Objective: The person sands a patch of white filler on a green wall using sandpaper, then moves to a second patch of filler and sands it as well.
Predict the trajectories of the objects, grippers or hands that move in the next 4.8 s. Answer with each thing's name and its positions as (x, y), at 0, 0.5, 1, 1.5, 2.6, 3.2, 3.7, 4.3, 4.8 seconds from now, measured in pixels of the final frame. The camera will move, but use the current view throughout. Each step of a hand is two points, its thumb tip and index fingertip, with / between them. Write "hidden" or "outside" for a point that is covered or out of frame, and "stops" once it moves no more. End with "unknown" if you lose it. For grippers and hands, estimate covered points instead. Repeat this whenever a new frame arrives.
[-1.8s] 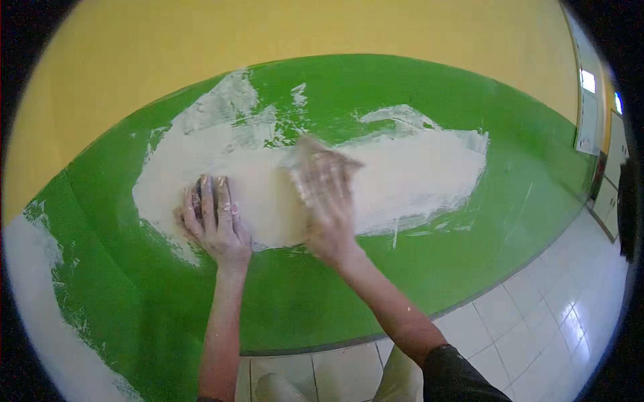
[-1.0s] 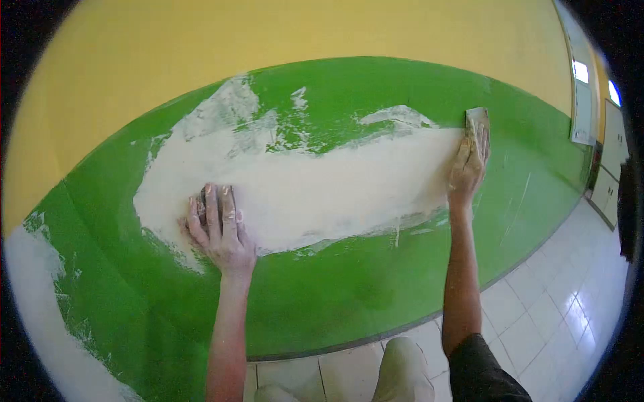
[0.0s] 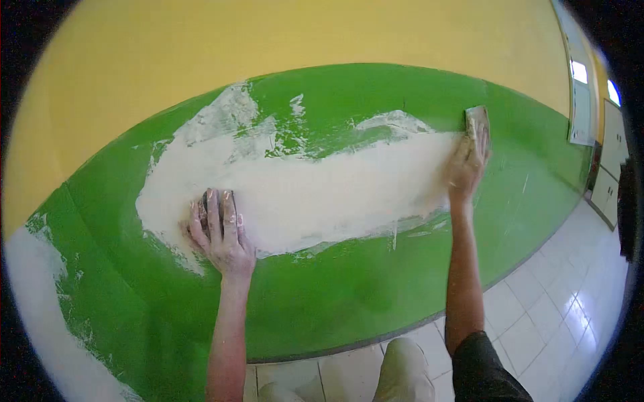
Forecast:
worn dusty sandpaper sheet: (477, 129) (491, 141) (486, 141) (483, 142) (399, 127) (355, 245) (394, 209) (378, 287) (410, 308)
folded brown and white sandpaper: (216, 212) (216, 211) (217, 211) (216, 210) (219, 212) (218, 213) (218, 214) (218, 215) (251, 238)
right hand: (456, 143)/(463, 116) (468, 147)/(470, 120) (467, 147)/(481, 124) (463, 148)/(478, 126) (387, 159)/(386, 129) (351, 252)/(345, 233) (392, 225)/(388, 205) (387, 295)/(382, 283) (418, 305)/(414, 298)

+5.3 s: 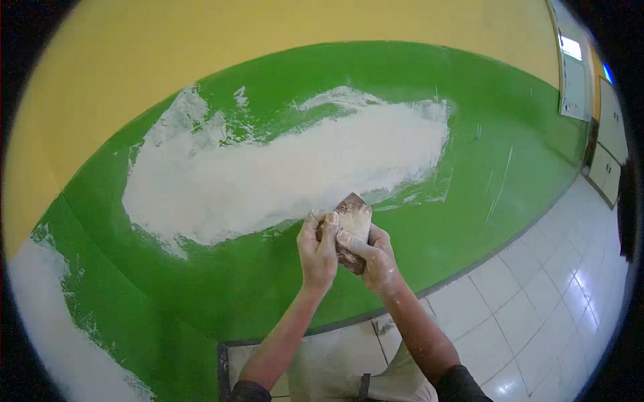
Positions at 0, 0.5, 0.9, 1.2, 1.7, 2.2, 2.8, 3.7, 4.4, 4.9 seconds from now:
folded brown and white sandpaper: (347, 231) (438, 167) (279, 192) (431, 138) (423, 136) (426, 134) (414, 124) (381, 130) (323, 204) (312, 206)
left hand: (333, 216)/(336, 223) (264, 198)/(260, 188) (219, 184)/(197, 160) unknown
right hand: (343, 234)/(338, 220) (433, 170)/(442, 157) (292, 204)/(287, 183) (408, 152)/(422, 132) (386, 154)/(399, 129) (405, 152)/(416, 131) (383, 141)/(400, 119) (368, 152)/(373, 127) (324, 214)/(321, 196) (316, 217)/(314, 198)

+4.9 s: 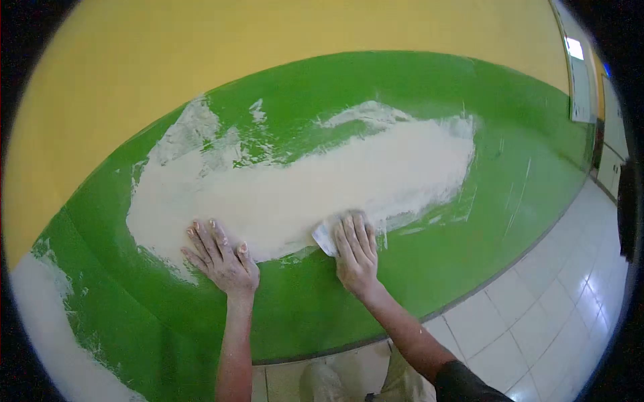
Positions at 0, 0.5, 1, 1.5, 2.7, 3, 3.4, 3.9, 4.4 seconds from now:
folded brown and white sandpaper: (337, 232) (465, 169) (460, 169) (470, 180) (368, 213) (408, 188) (445, 177) (430, 189) (408, 200)
left hand: (239, 242)/(210, 219) (240, 242)/(211, 219) (274, 236)/(253, 208) unknown
right hand: (341, 244)/(339, 224) (438, 180)/(437, 157) (451, 183)/(464, 164) (449, 194)/(460, 177) (379, 226)/(372, 207) (396, 206)/(410, 185) (432, 188)/(445, 169) (420, 206)/(433, 185) (397, 215)/(407, 195)

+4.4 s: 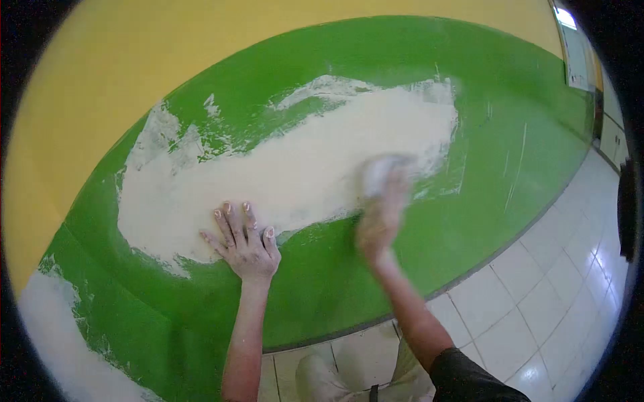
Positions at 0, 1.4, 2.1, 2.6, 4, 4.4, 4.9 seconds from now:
folded brown and white sandpaper: (386, 175) (379, 140) (363, 166) (392, 151) (364, 184) (326, 207) (363, 171)
right hand: (376, 192)/(385, 170) (374, 162)/(375, 135) (380, 179)/(371, 157) (403, 164)/(391, 147) (375, 192)/(367, 173) (340, 218)/(329, 198) (376, 180)/(371, 160)

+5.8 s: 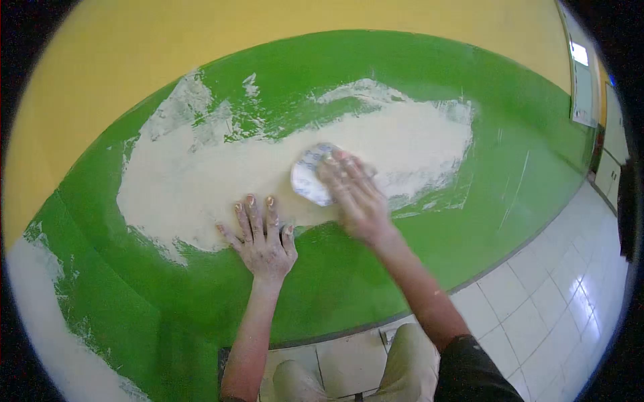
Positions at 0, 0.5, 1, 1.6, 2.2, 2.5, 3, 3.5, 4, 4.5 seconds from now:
folded brown and white sandpaper: (319, 174) (359, 141) (365, 140) (447, 132) (441, 122) (451, 132) (449, 125) (458, 128) (464, 144) (481, 147)
right hand: (342, 186)/(334, 161) (373, 155)/(364, 132) (377, 157)/(372, 134) (442, 150)/(451, 126) (415, 141)/(428, 119) (428, 144)/(435, 121) (426, 143)/(434, 121) (426, 144)/(432, 123) (439, 164)/(449, 145) (446, 158)/(454, 143)

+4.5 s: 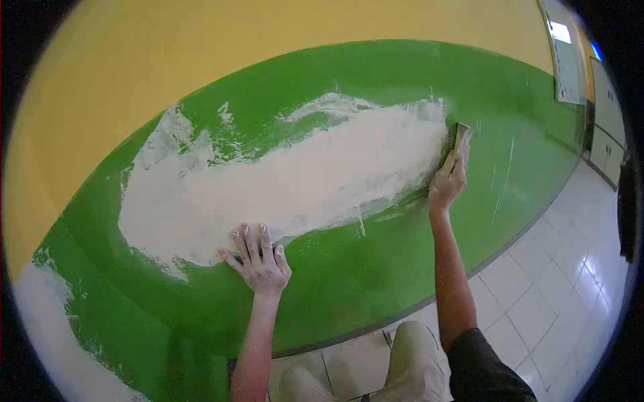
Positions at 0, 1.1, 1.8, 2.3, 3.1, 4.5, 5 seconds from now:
folded brown and white sandpaper: (461, 143) (330, 170) (376, 182) (374, 193) (292, 203) (267, 159) (274, 169)
right hand: (427, 159)/(433, 143) (336, 198)/(339, 173) (384, 194)/(381, 174) (375, 201)/(370, 185) (320, 210)/(320, 187) (282, 188)/(282, 156) (285, 198)/(289, 168)

